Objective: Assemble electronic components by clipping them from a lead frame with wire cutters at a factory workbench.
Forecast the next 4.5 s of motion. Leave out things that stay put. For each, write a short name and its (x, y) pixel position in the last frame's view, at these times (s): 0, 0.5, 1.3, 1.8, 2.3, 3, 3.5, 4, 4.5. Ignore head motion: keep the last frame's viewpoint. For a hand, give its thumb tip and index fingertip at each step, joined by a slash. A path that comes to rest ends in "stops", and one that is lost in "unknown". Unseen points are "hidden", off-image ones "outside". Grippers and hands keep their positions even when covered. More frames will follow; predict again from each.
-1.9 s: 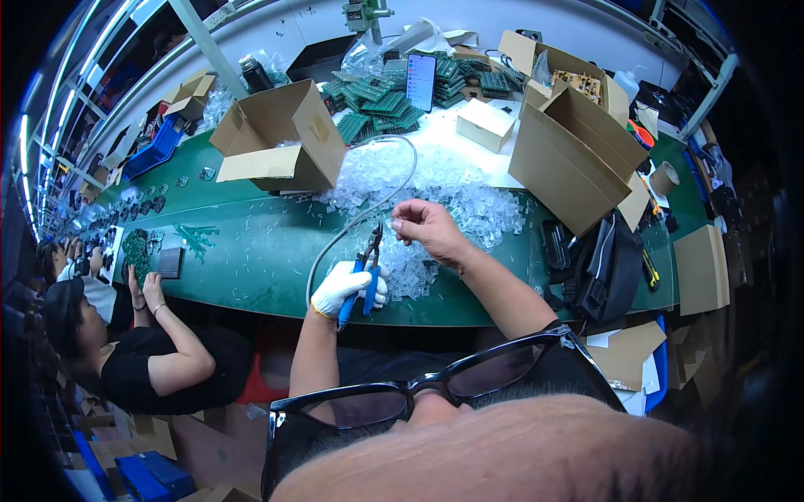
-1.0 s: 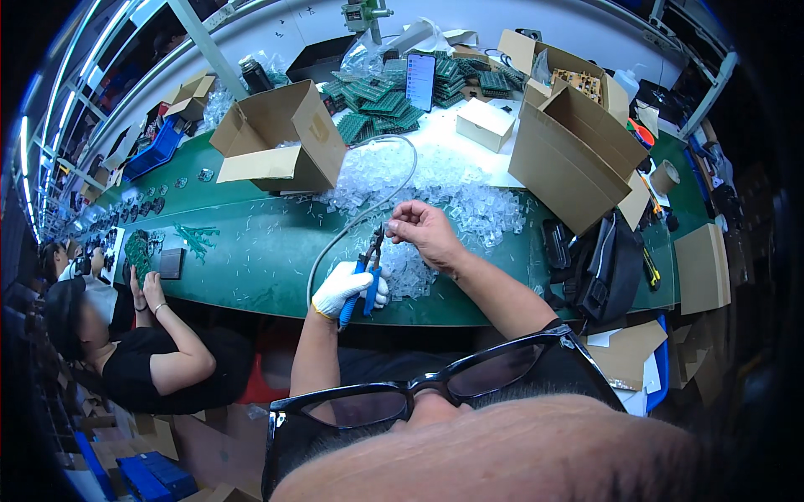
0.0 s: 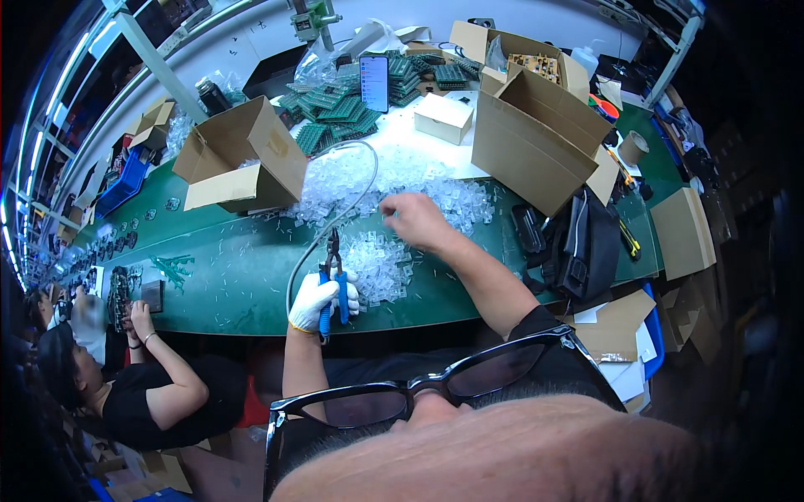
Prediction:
small clear plastic piece: hidden (395, 188) (354, 236) (356, 238) hidden hidden hidden hidden hidden
left hand: (336, 284)/(352, 277) (335, 283)/(355, 277) (348, 285)/(359, 280) (355, 284)/(357, 284) (339, 283)/(355, 277) (357, 284)/(361, 283) (342, 278)/(353, 277) (319, 282)/(348, 273) (328, 284)/(352, 274)
right hand: (383, 226)/(382, 219) (400, 193)/(394, 185) (358, 238)/(360, 231) (360, 238)/(363, 231) (361, 247)/(361, 239) (359, 236)/(362, 230) (362, 239)/(365, 230) (405, 210)/(404, 202) (383, 207)/(378, 202)

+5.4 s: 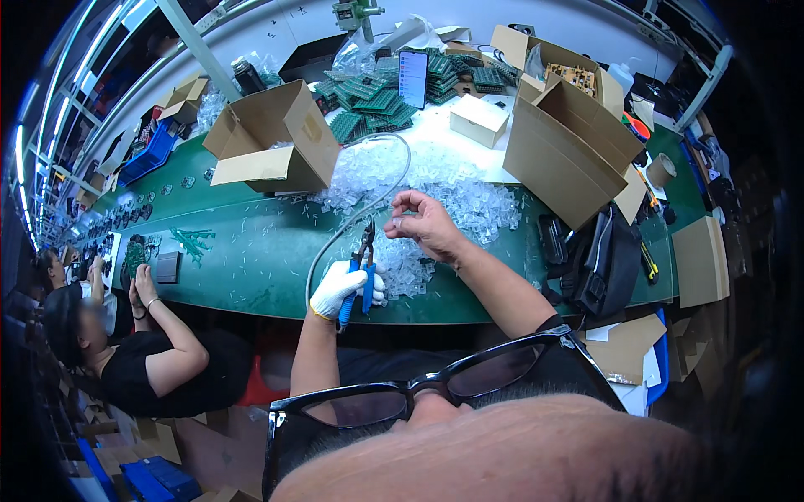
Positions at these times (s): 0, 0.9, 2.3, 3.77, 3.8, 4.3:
small clear plastic piece: hidden hidden hidden (424, 192) (422, 192) (388, 222)
left hand: (364, 274)/(380, 270) (361, 274)/(380, 269) (368, 276)/(382, 271) (342, 272)/(374, 264) (343, 271)/(374, 264) (364, 277)/(380, 270)
right hand: (395, 224)/(392, 202) (393, 230)/(387, 219) (385, 225)/(384, 218) (429, 207)/(426, 199) (427, 206)/(425, 197) (391, 229)/(383, 217)

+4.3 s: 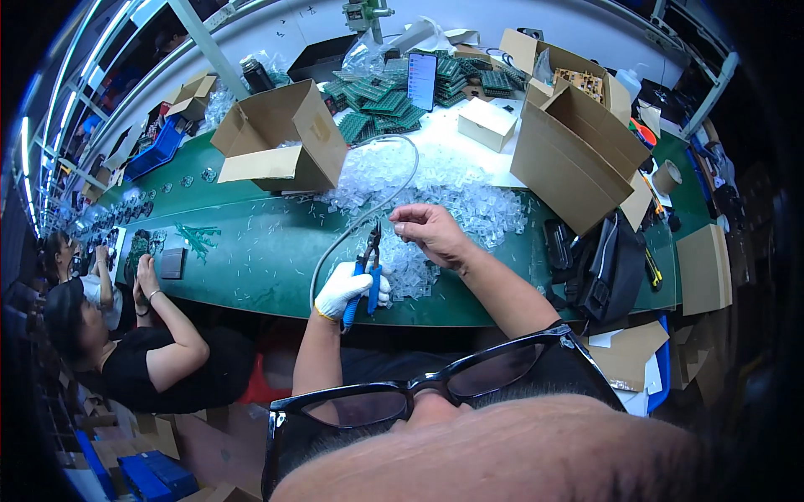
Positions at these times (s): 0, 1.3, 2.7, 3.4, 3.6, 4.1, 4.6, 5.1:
blue-handled wire cutters: (367, 269) (357, 265) (366, 268) (370, 269) (369, 271) (350, 262) (356, 261) (361, 266)
small clear plastic piece: hidden hidden (403, 212) (390, 227) (387, 228) hidden hidden hidden
small clear plastic piece: hidden hidden hidden hidden hidden hidden (435, 194) (408, 205)
left hand: (369, 277)/(385, 271) (355, 273)/(379, 266) (366, 276)/(387, 269) (377, 279)/(389, 272) (380, 280)/(385, 275) (347, 269)/(372, 263) (353, 271)/(376, 263) (359, 275)/(384, 267)
right hand: (397, 230)/(390, 218) (417, 222)/(414, 209) (405, 211)/(401, 206) (392, 227)/(392, 223) (391, 229)/(391, 225) (388, 248)/(393, 236) (435, 206)/(436, 194) (411, 207)/(403, 197)

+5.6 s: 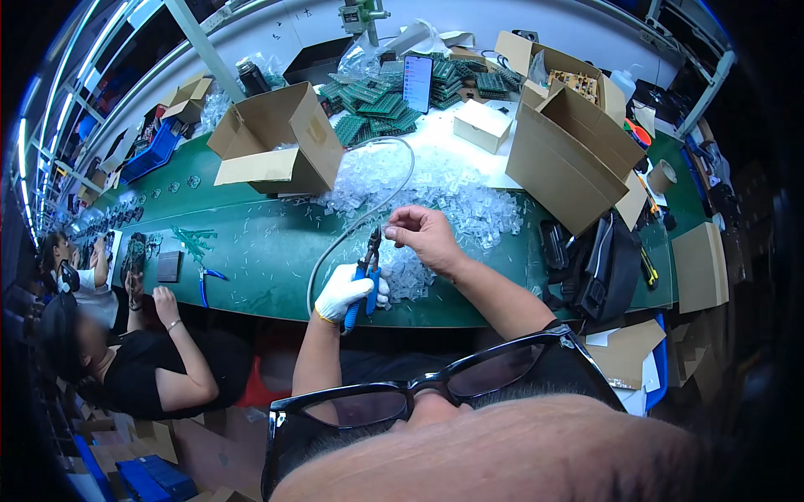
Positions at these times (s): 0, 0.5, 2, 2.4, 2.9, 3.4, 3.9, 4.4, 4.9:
blue-handled wire cutters: (366, 272) (368, 273) (304, 240) (304, 249) stops
handful of clear plastic pieces: (406, 270) (406, 270) (377, 274) (369, 278) (378, 271) (377, 251) (375, 229) (235, 103) hidden
left hand: (372, 283)/(385, 272) (380, 284)/(384, 278) (329, 255)/(324, 241) (355, 241)/(365, 229) (377, 236)/(373, 224) (373, 215)/(378, 207) (368, 207)/(377, 196) (233, 88)/(251, 81) (273, 185)/(273, 164)
right hand: (388, 232)/(387, 223) (391, 235)/(390, 226) (389, 274)/(394, 233) (377, 293)/(378, 233) (381, 274)/(379, 243) (373, 245)/(379, 227) (374, 223)/(378, 213) (238, 104)/(246, 98) (336, 196)/(334, 180)

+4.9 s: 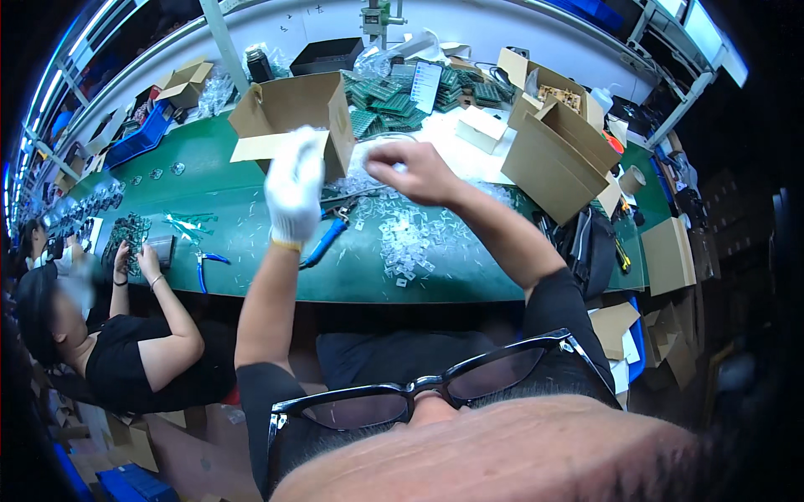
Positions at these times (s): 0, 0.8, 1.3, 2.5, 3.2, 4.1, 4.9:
handful of clear plastic pieces: (403, 242) (407, 240) (394, 244) (395, 245) (409, 199) hidden hidden
left hand: (311, 158)/(311, 139) (394, 246)/(375, 217) (358, 223)/(360, 210) (366, 226)/(367, 213) (364, 223)/(367, 213) (366, 225)/(371, 215) (327, 219)/(348, 208)
right hand: (373, 173)/(368, 160) (421, 236)/(430, 207) (391, 263)/(392, 216) (388, 243)/(394, 234) (398, 205)/(399, 197) (281, 126)/(294, 109) (392, 268)/(401, 220)

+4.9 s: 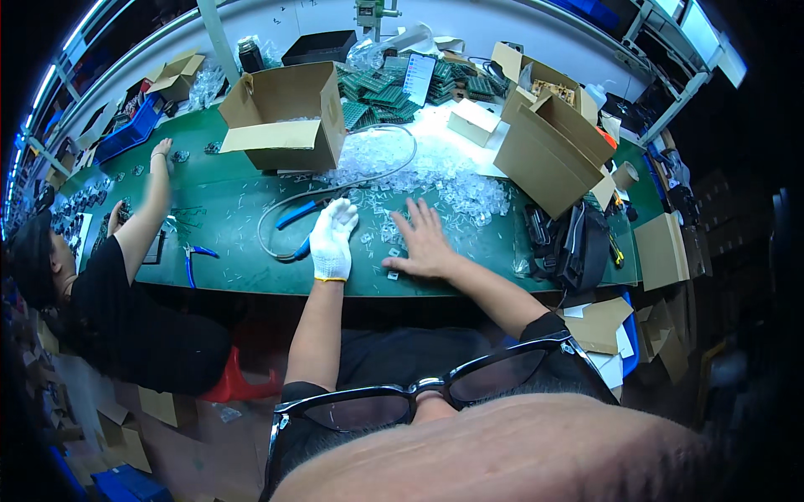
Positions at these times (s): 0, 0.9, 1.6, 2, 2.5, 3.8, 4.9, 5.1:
handful of clear plastic pieces: (389, 236) (380, 240) (398, 230) (400, 222) (418, 195) (370, 213) hidden hidden
right hand: (385, 261)/(395, 212) (368, 262)/(366, 238) (394, 239)/(400, 221) (397, 225)/(407, 220) (399, 176)/(401, 179) (373, 223)/(367, 215) (415, 250)/(410, 225) (420, 250)/(414, 235)

